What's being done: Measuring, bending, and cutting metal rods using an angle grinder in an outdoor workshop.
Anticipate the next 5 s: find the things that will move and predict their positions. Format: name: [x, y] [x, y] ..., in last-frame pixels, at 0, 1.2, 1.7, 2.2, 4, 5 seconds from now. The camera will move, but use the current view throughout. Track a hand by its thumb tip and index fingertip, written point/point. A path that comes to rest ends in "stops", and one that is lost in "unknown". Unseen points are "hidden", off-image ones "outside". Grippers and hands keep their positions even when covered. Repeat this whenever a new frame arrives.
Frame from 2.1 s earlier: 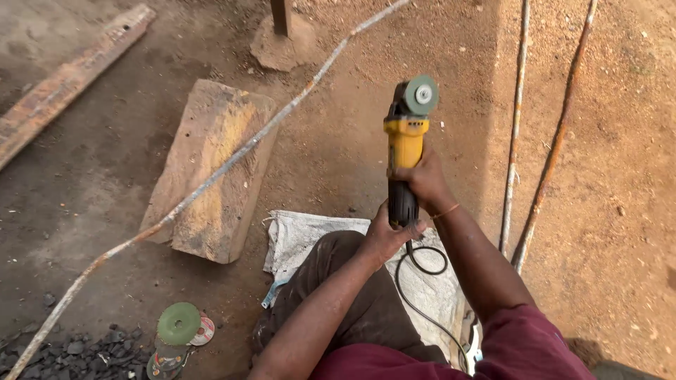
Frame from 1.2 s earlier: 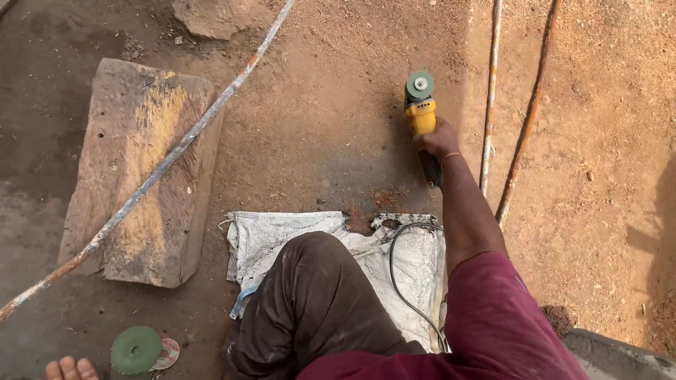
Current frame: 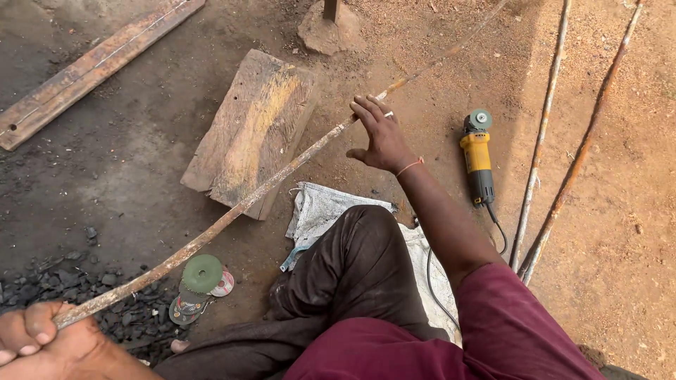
rusty metal rod with hooked end: [444, 57] [437, 77] [395, 86] [406, 79] [429, 57] [412, 105]
bent rusty metal rod: [90, 308] outside [8, 370] outside [86, 331] outside
right hand: [347, 156]/[352, 103] [339, 97]/[338, 97] [330, 128]/[350, 109] [337, 124]/[344, 136] [374, 43]/[390, 21] [312, 192]/[325, 166]

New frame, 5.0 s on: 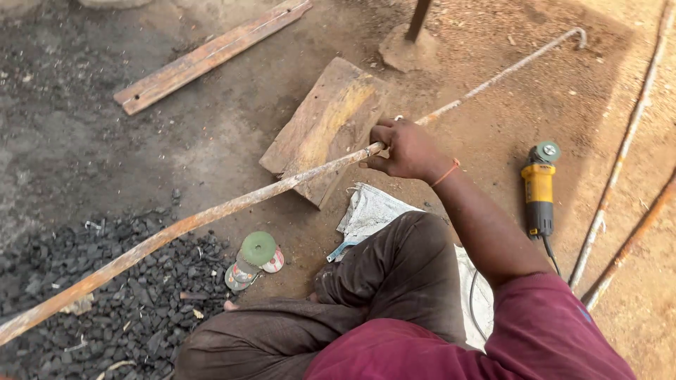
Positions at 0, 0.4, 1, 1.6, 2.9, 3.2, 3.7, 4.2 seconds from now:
rusty metal rod with hooked end: [465, 98] [454, 93] [474, 124] [446, 141] [450, 134] [414, 149] [407, 167] [390, 173]
bent rusty metal rod: [58, 302] [106, 315] outside outside hidden outside outside [169, 208]
right hand: [361, 170]/[375, 149] [351, 174]/[373, 157] [380, 194]/[383, 184] [371, 175]/[371, 163] [345, 207]/[353, 199] [342, 218]/[346, 209] [334, 226]/[334, 218] [334, 222]/[335, 215]

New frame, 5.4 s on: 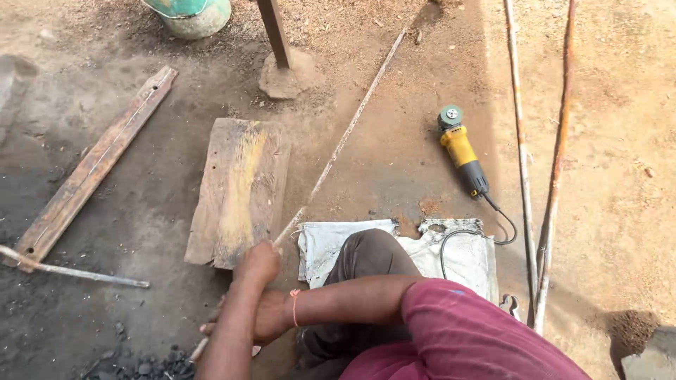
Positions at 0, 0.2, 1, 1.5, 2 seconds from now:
rusty metal rod with hooked end: [322, 177] [260, 200] [252, 230] [197, 261] [197, 270]
left hand: [277, 250]/[272, 251] [207, 258]/[201, 259] [177, 344]/[166, 353] outside outside
right hand: [238, 337]/[218, 321] [261, 315]/[236, 296] [302, 153]/[302, 158] [245, 188]/[248, 201] [281, 228]/[279, 200]

